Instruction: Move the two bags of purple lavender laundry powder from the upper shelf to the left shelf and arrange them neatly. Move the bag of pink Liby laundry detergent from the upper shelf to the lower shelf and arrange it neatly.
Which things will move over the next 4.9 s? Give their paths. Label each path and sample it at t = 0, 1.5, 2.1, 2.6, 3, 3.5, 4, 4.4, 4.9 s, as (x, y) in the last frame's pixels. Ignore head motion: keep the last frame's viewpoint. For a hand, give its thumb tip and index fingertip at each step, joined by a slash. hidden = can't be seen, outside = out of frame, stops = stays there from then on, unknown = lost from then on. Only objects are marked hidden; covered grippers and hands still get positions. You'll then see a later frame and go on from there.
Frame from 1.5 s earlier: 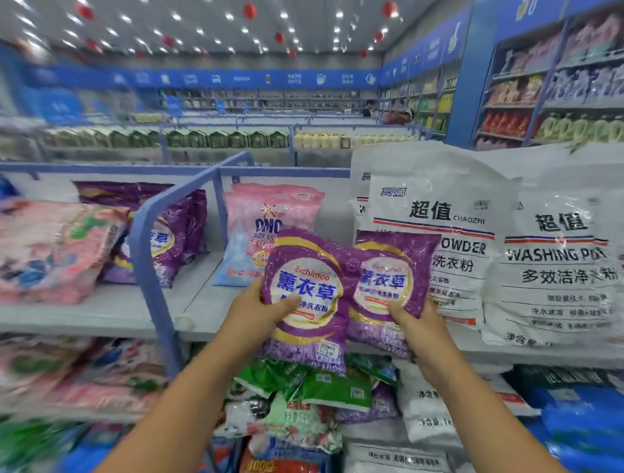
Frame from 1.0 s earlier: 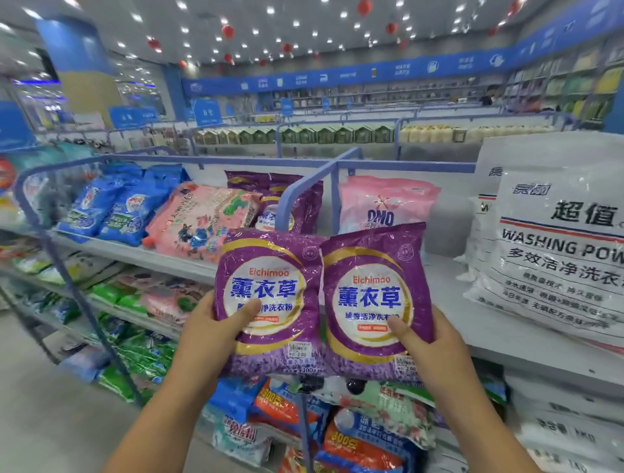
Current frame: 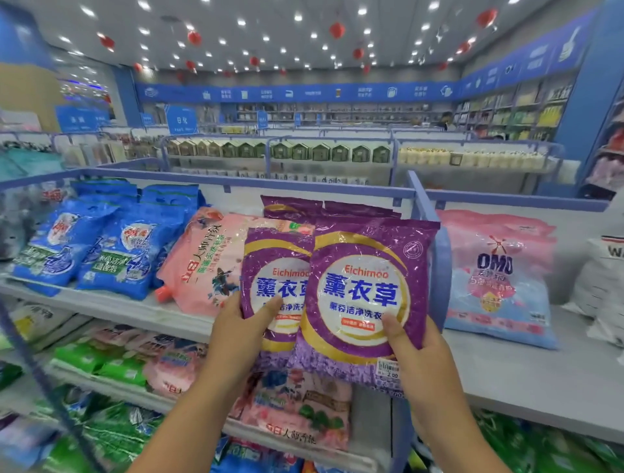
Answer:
purple lavender laundry powder bag: (276, 293) (314, 236) hidden hidden hidden hidden hidden hidden hidden
purple lavender laundry powder bag: (363, 300) (348, 277) (342, 278) stops
pink Liby detergent pouch: (215, 263) (215, 263) (246, 265) (251, 273) (254, 272) (256, 272) (244, 252) (225, 192) (218, 306)
left hand: (281, 297)/(274, 289) (348, 294)/(321, 254) (239, 268)/(234, 258) (206, 270)/(189, 251) (201, 270)/(193, 255) (207, 277)/(200, 275) (206, 274)/(187, 256) (186, 227)/(208, 232) (144, 278)/(158, 271)
right hand: (384, 314)/(383, 303) (352, 284)/(376, 278) (277, 262)/(292, 234) (229, 235)/(254, 214) (229, 237)/(255, 224) (230, 233)/(243, 224) (217, 208)/(228, 199) (198, 148)/(218, 147) (195, 283)/(221, 275)

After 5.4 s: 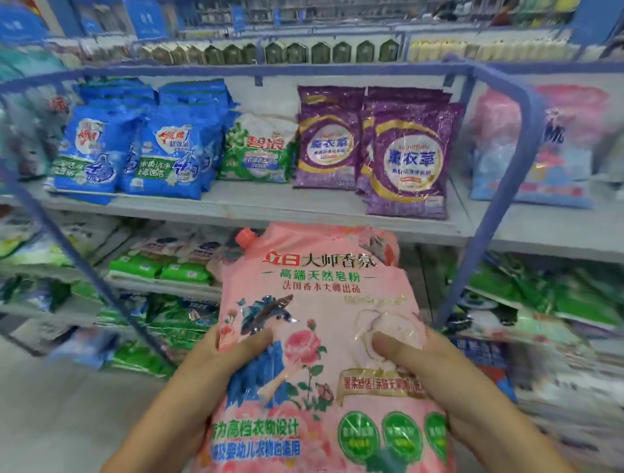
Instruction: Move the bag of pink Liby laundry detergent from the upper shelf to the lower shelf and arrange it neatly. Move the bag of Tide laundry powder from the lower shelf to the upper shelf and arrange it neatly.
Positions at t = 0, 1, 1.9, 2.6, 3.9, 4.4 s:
pink Liby detergent pouch: (327, 351) (335, 300) (344, 266) (352, 267) (205, 273) hidden
left hand: (275, 336)/(264, 324) (313, 301)/(291, 276) (327, 279)/(312, 257) (319, 298)/(318, 277) outside outside
right hand: (372, 338)/(367, 328) (371, 323)/(375, 304) (361, 288)/(380, 266) (375, 308)/(378, 279) (28, 316)/(65, 287) outside

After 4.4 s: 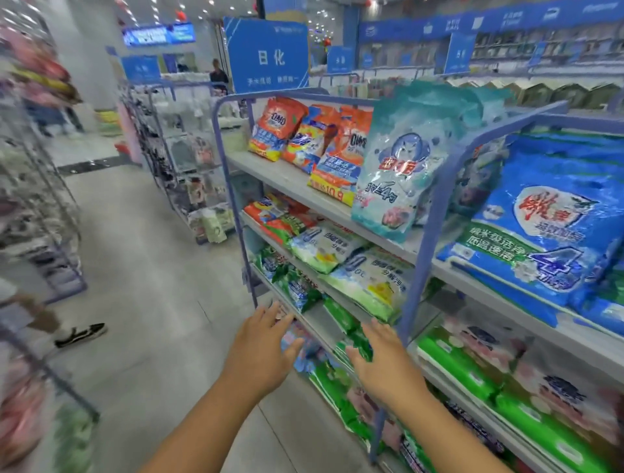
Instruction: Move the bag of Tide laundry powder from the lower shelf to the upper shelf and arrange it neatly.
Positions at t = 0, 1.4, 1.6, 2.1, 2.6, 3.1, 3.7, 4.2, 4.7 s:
small orange Tide powder bag: (263, 210) (263, 210) (263, 210) (263, 210) (264, 209) (255, 213) (221, 172) (292, 150) (295, 152)
left hand: (304, 334)/(292, 305) (256, 216)/(257, 210) (262, 218)/(266, 212) (257, 211)/(263, 210) (254, 205)/(254, 206) (243, 206)/(249, 208) (201, 163)/(214, 164) (269, 149)/(274, 130) (237, 179)/(244, 177)
right hand: (347, 342)/(363, 316) (271, 227)/(284, 227) (273, 235)/(291, 227) (276, 234)/(286, 232) (256, 209)/(261, 214) (253, 209)/(255, 213) (215, 173)/(225, 169) (284, 157)/(298, 156) (247, 197)/(256, 198)

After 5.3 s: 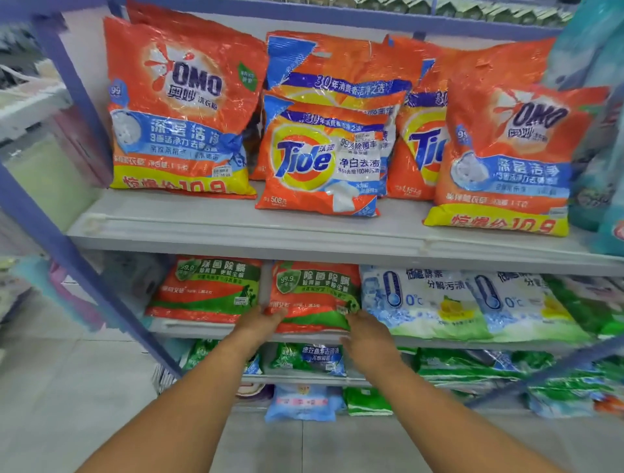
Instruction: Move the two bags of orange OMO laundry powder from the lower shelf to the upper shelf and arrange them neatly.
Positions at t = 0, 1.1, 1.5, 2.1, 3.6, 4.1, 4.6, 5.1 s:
orange and green OMO powder bag: (314, 295) (290, 312) (290, 334) (250, 309) (204, 295) stops
small orange Tide powder bag: hidden hidden hidden hidden (304, 293) (289, 292) (298, 349) (325, 164)
left hand: (291, 308)/(279, 313) (269, 295)/(259, 310) (266, 326)/(266, 334) (231, 278)/(212, 271) (275, 315)/(267, 307) (263, 290)/(262, 304) (279, 374)/(271, 346) (296, 175)/(271, 150)
right hand: (342, 336)/(345, 319) (321, 299)/(321, 307) (314, 330)/(312, 332) (272, 283)/(276, 287) (311, 294)/(331, 288) (300, 284)/(315, 279) (311, 360)/(319, 333) (377, 159)/(370, 157)

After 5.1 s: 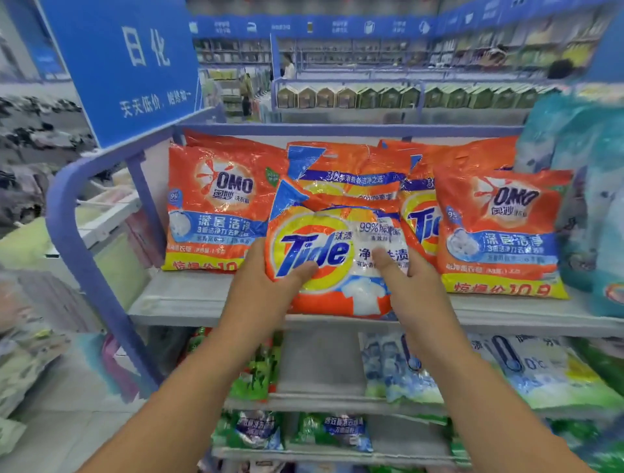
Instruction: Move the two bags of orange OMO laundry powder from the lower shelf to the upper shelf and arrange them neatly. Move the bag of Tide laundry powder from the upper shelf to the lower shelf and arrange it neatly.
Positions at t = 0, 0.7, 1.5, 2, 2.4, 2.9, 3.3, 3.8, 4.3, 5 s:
orange, blue and yellow OMO bag: (500, 232) (500, 232) (495, 232) (483, 244) (507, 231) (267, 210) (222, 238) (203, 241) stops
left hand: (315, 262)/(295, 243) (348, 253)/(317, 214) (473, 252)/(468, 232) (456, 251)/(440, 228) (466, 241)/(450, 209) (207, 207)/(206, 191) (193, 223)/(152, 189) (256, 220)/(243, 187) (323, 179)/(297, 174) (308, 173)/(299, 175)
right hand: (377, 246)/(373, 243) (362, 240)/(371, 222) (514, 237)/(524, 241) (545, 241)/(525, 240) (554, 222)/(555, 213) (300, 196)/(304, 200) (230, 219)/(250, 214) (283, 196)/(285, 191) (392, 180)/(399, 186) (389, 168)/(382, 189)

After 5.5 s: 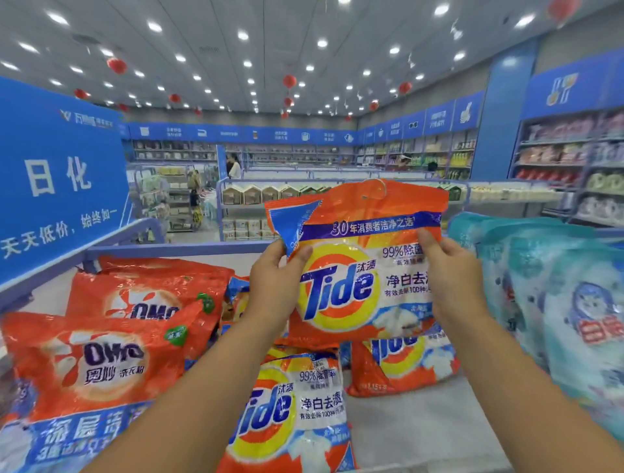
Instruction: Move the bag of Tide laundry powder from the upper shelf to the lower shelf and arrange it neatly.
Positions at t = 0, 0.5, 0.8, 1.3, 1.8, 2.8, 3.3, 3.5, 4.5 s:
small orange Tide powder bag: (283, 351) (283, 351) (283, 351) (283, 351) (283, 351) (285, 332) (291, 304) (283, 295) (278, 297)
small orange Tide powder bag: (290, 414) (290, 414) (290, 414) (290, 414) (294, 414) (289, 403) (287, 371) (285, 352) (276, 349)
large orange Tide powder bag: (361, 263) (417, 344) (424, 350) (422, 351) (431, 350) stops
left hand: (309, 244)/(307, 238) (379, 307)/(372, 314) (398, 320)/(355, 307) (379, 335)/(367, 312) (273, 410)/(256, 407) (239, 346)/(246, 350) (238, 316)/(243, 313) (242, 307)/(242, 312) (327, 386)/(319, 357)
right hand: (417, 221)/(415, 251) (474, 300)/(476, 325) (472, 305)/(477, 331) (461, 315)/(483, 306) (316, 394)/(323, 399) (331, 343)/(325, 344) (337, 310)/(327, 308) (328, 302)/(325, 304) (352, 380)/(353, 372)

